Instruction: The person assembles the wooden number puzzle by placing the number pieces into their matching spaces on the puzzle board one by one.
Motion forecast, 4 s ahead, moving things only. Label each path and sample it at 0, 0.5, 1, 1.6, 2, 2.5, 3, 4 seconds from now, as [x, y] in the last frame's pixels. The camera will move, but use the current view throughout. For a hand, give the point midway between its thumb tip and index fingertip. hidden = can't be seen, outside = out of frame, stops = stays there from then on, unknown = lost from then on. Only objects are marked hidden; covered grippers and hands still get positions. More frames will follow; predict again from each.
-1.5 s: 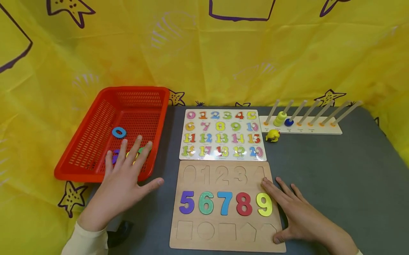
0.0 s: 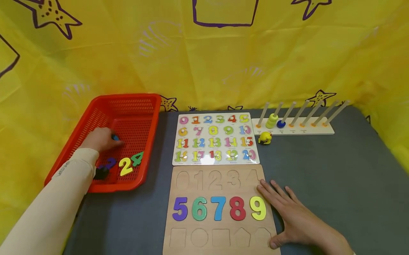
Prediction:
blue number 0 piece: [115, 138] [115, 137] [118, 134] [145, 149] [174, 182] [182, 183] stops
left hand: [113, 144] [114, 140] [116, 138] [148, 149] [177, 183] [184, 185] [185, 184] [175, 185]

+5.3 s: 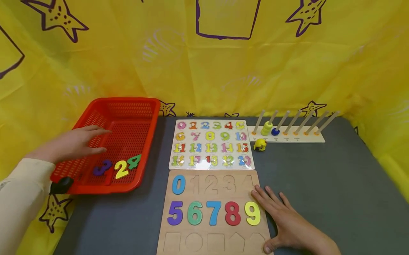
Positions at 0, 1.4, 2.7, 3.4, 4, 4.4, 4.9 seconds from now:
purple number 3 piece: [103, 168] hidden [127, 142] [160, 141] [203, 175] [220, 186] [228, 181]

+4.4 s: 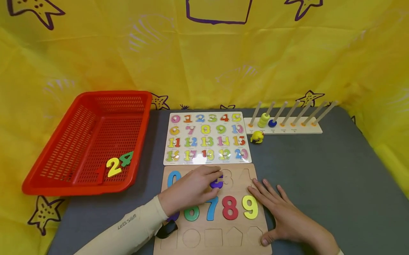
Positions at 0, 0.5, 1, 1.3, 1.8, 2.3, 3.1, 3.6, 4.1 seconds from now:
purple number 3 piece: [217, 181] [225, 176] [224, 180] [223, 176] [225, 183] [222, 183] [228, 181] stops
left hand: [219, 183] [226, 180] [226, 174] [224, 177] [226, 185] [224, 184] [229, 183] [227, 183] [224, 182]

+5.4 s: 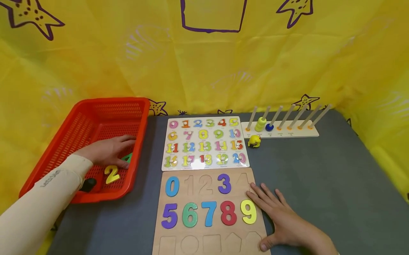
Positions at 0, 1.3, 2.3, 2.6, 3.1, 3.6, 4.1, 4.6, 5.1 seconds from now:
green number 4 piece: [128, 158] [126, 150] [143, 149] [183, 176] [237, 186] [246, 186] [247, 186] [244, 182] [244, 182]
left hand: [131, 156] [125, 151] [142, 150] [184, 176] [238, 185] [247, 185] [248, 186] [206, 146] [121, 137]

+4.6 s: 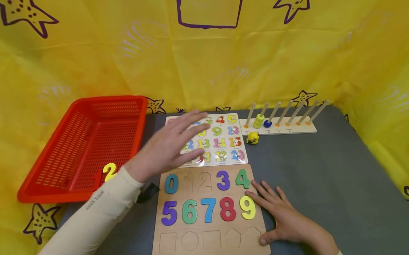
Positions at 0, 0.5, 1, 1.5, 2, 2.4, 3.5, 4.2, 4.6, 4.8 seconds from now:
yellow number 2 piece: [110, 171] [110, 171] [110, 171] [117, 165] [121, 156] [120, 155] [124, 131] [181, 162] [202, 178] [204, 180]
left hand: [204, 143] [119, 136] [116, 158] [122, 157] [124, 157] [122, 158] [124, 134] [183, 166] [205, 183] [207, 187]

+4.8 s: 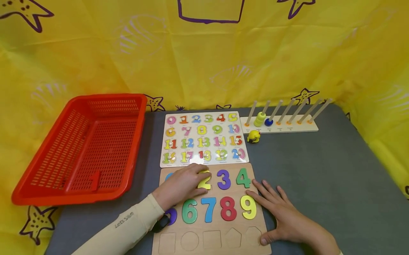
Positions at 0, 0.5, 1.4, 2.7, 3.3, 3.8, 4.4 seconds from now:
red number 1 piece: [95, 181] [95, 181] [95, 181] hidden [111, 159] [113, 157] [115, 151]

